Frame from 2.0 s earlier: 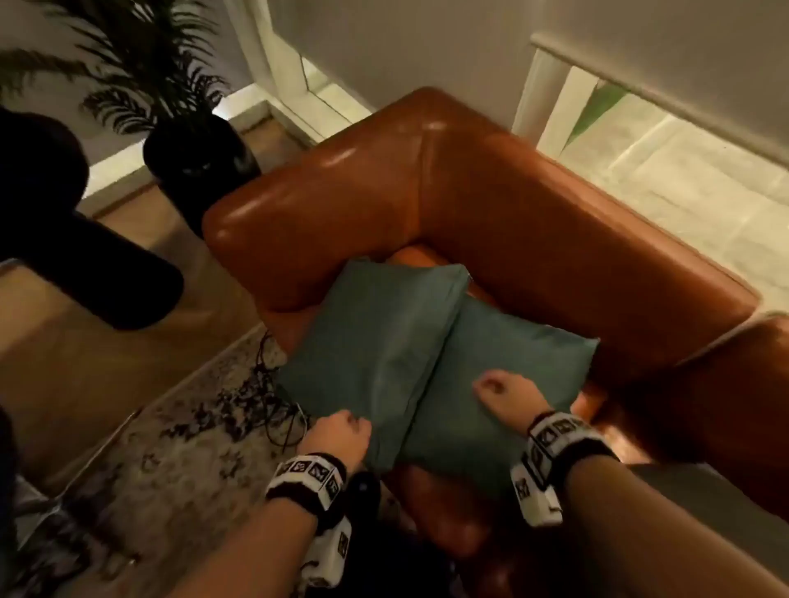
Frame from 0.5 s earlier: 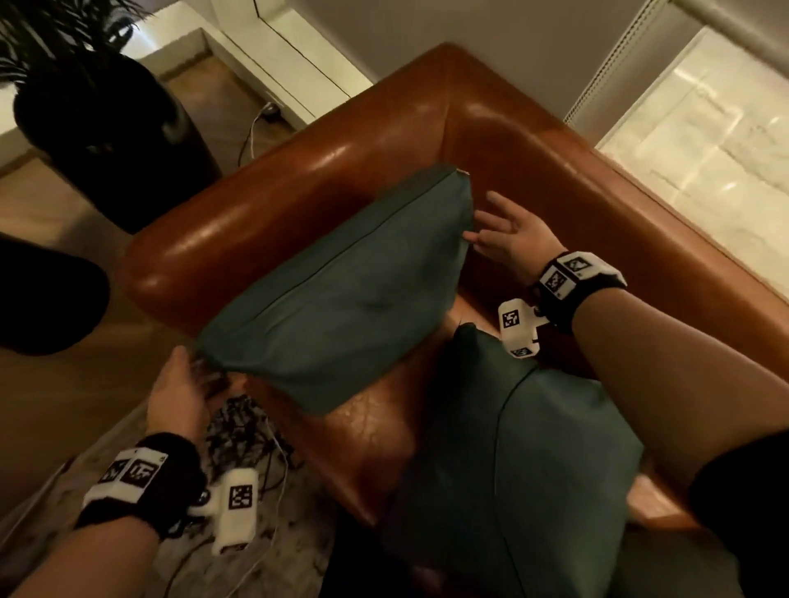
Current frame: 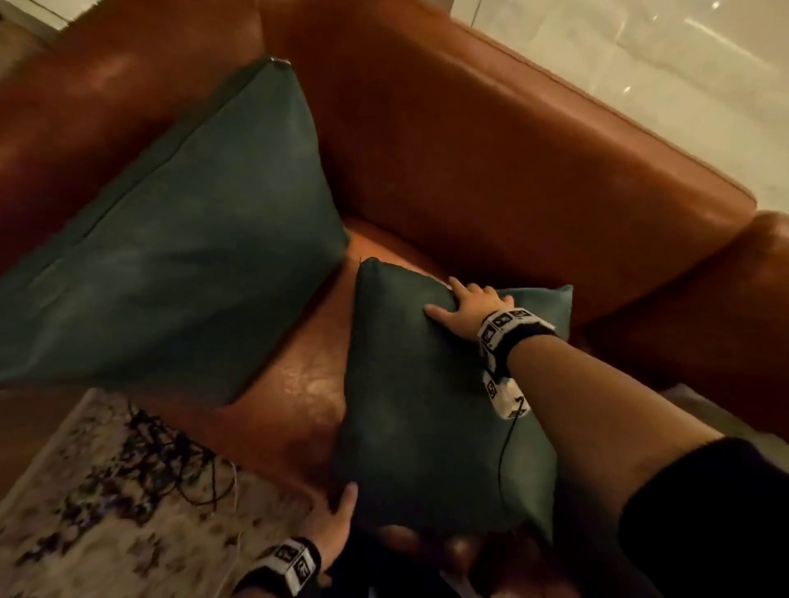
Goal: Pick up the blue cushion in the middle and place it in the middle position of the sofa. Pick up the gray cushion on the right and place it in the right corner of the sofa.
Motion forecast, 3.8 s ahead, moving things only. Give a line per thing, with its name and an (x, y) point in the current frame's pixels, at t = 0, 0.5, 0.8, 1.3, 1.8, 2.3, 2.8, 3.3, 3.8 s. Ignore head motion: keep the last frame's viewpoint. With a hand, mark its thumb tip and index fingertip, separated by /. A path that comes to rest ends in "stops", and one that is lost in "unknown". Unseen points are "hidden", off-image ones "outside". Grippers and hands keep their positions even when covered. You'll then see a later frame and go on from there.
blue cushion: (450, 401) (517, 348) (547, 283) (530, 279) stops
gray zippered cushion: (727, 425) (727, 425) (727, 425) (727, 425) (768, 574) outside outside outside outside
left hand: (352, 478)/(340, 493) (338, 345)/(354, 323) (446, 163)/(456, 135) (449, 244)/(436, 205) outside outside outside outside/(788, 328) outside
right hand: (427, 309)/(450, 285) (654, 340)/(650, 336) (650, 348)/(647, 349) (629, 393)/(623, 393) outside outside outside outside outside

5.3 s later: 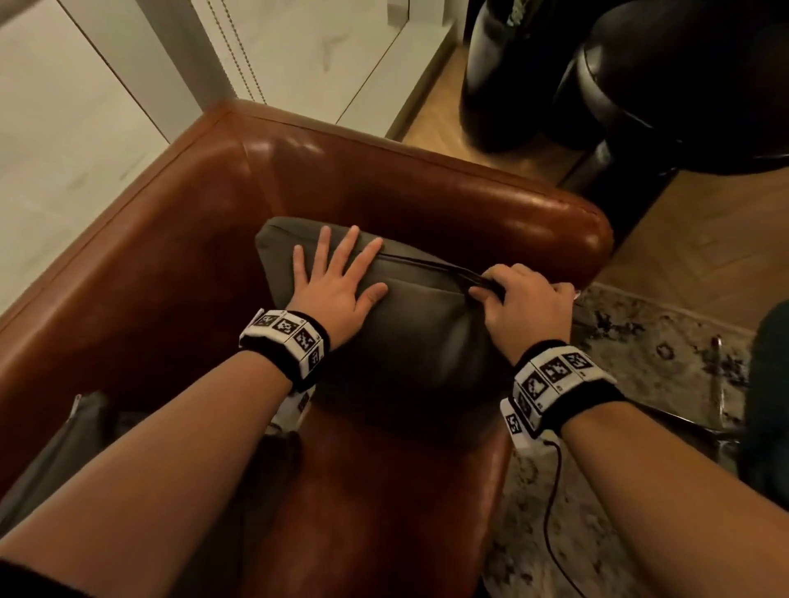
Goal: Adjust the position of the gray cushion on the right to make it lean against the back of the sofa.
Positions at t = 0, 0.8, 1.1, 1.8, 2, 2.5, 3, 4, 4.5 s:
gray zippered cushion: (401, 330) (414, 323) (404, 330) (411, 325) (416, 324) (411, 328) (416, 324) (404, 323) (411, 327)
left hand: (383, 284)/(378, 240) (350, 284)/(347, 241) (351, 270)/(348, 222) (399, 335)/(407, 287) (350, 298)/(349, 254) (340, 293)/(331, 249) (342, 305)/(332, 262) (349, 308)/(324, 265) (372, 268)/(371, 231)
right hand: (477, 283)/(484, 279) (523, 312)/(552, 280) (486, 300)/(506, 262) (417, 344)/(433, 297) (490, 331)/(512, 290) (470, 346)/(489, 299) (410, 413)/(377, 384) (430, 332)/(459, 284) (460, 290)/(480, 260)

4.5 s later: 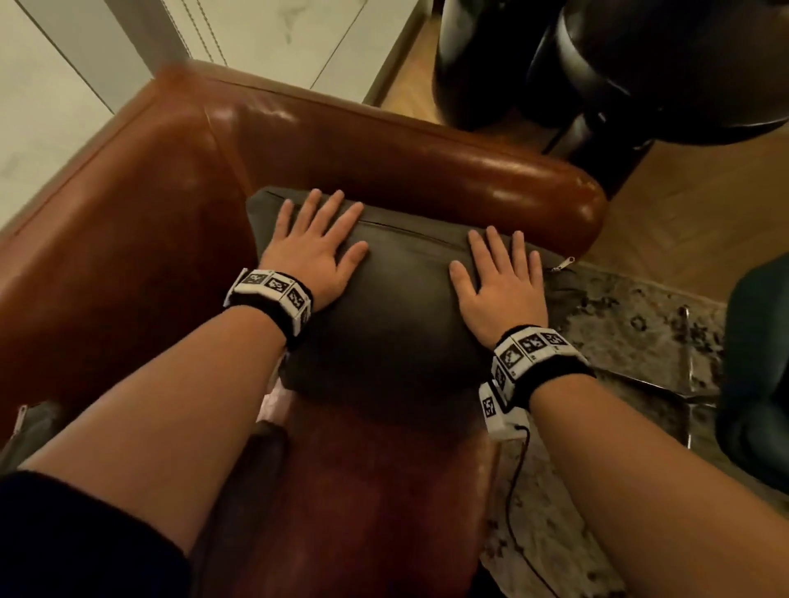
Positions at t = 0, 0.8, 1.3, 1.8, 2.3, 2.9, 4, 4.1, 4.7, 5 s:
gray zippered cushion: (404, 308) (389, 319) (398, 316) (399, 314) (397, 313) (396, 308) (406, 305) (405, 303) (407, 300) (402, 304)
left hand: (362, 245)/(357, 205) (334, 239)/(325, 220) (254, 204)/(259, 198) (278, 242)/(281, 228) (245, 249)/(247, 238) (254, 256)/(262, 250) (267, 298)/(269, 289) (267, 286)/(270, 272) (249, 266)/(255, 262) (275, 343)/(283, 334)
right hand: (457, 265)/(475, 233) (446, 262)/(461, 257) (547, 255)/(533, 257) (527, 319)/(534, 309) (540, 321)/(552, 300) (537, 317)/(537, 307) (509, 352)/(506, 346) (526, 355)/(520, 351) (530, 332)/(528, 326) (500, 399)/(496, 367)

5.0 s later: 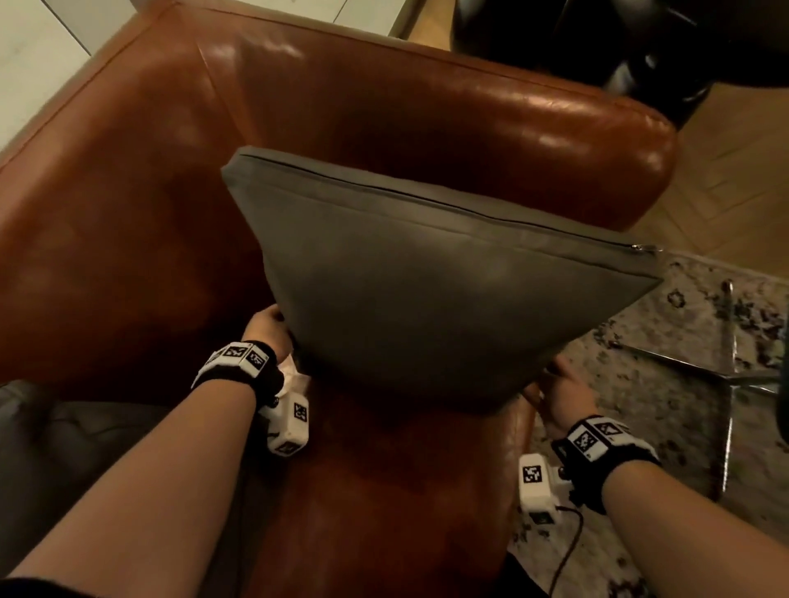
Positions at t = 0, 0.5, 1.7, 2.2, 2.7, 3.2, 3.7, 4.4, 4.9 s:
left hand: (286, 320)/(294, 311) (278, 324)/(285, 312) (268, 302)/(264, 286) (440, 252)/(436, 158) (340, 204)/(341, 170) (210, 210)/(214, 194) (235, 202)/(230, 201) (249, 225)/(244, 219) (120, 386)/(104, 336)
right hand: (538, 382)/(533, 347) (544, 377)/(544, 351) (525, 385)/(519, 392) (449, 260)/(491, 197) (538, 240)/(550, 226) (635, 278)/(632, 261) (596, 290)/(607, 268) (562, 319)/(568, 305) (384, 467)/(375, 486)

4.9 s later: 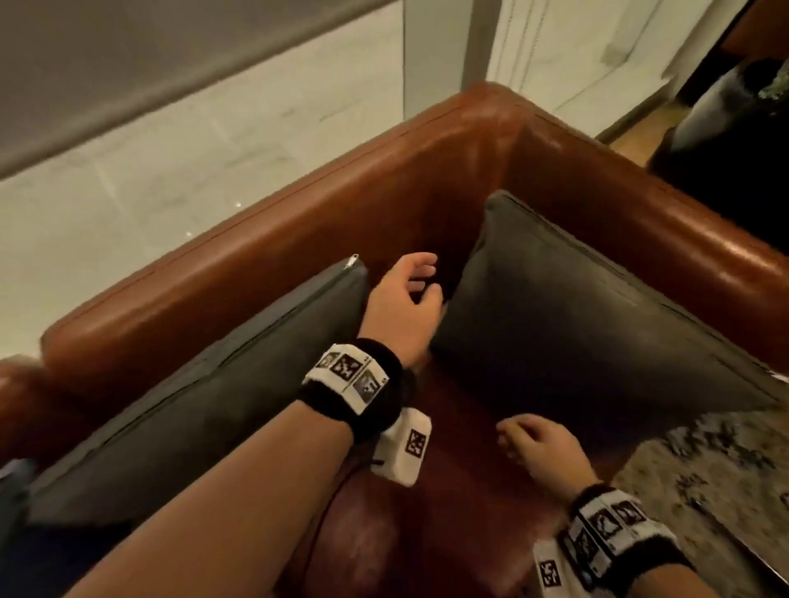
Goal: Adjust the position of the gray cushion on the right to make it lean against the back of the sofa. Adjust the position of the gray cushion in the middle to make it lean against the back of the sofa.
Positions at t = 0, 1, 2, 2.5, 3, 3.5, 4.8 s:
gray zippered cushion: (216, 407) (264, 393) (276, 385) (282, 390) (287, 395) (292, 391) (292, 389)
left hand: (437, 284)/(437, 258) (84, 430)/(81, 424) (211, 390)/(160, 357) (224, 339)/(217, 348) (187, 362)/(185, 359) (154, 398)/(138, 403) (146, 465)/(154, 456)
right hand: (504, 426)/(493, 434) (351, 270)/(343, 250) (309, 318)/(295, 271) (240, 331)/(247, 321) (277, 313)/(284, 294) (324, 282)/(326, 273) (386, 306)/(383, 301)

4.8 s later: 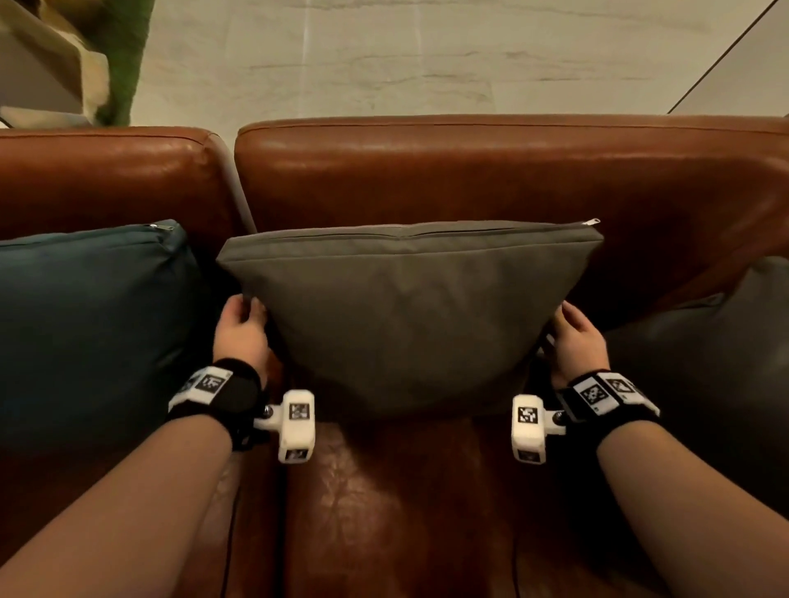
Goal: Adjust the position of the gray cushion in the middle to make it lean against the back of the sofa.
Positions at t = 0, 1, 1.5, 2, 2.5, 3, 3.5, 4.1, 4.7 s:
left hand: (259, 297)/(269, 294) (267, 346)/(273, 335) (291, 370)/(283, 365) (293, 397)/(288, 398) (294, 401)/(276, 379) (390, 308)/(385, 256) (342, 283)/(330, 227) (353, 248)/(338, 211) (381, 232)/(376, 235)
right hand: (549, 301)/(547, 295) (542, 343)/(535, 329) (539, 347)/(536, 345) (523, 366)/(524, 362) (557, 354)/(561, 342) (404, 298)/(406, 250) (447, 280)/(468, 229) (453, 250)/(466, 220) (435, 227)/(439, 223)

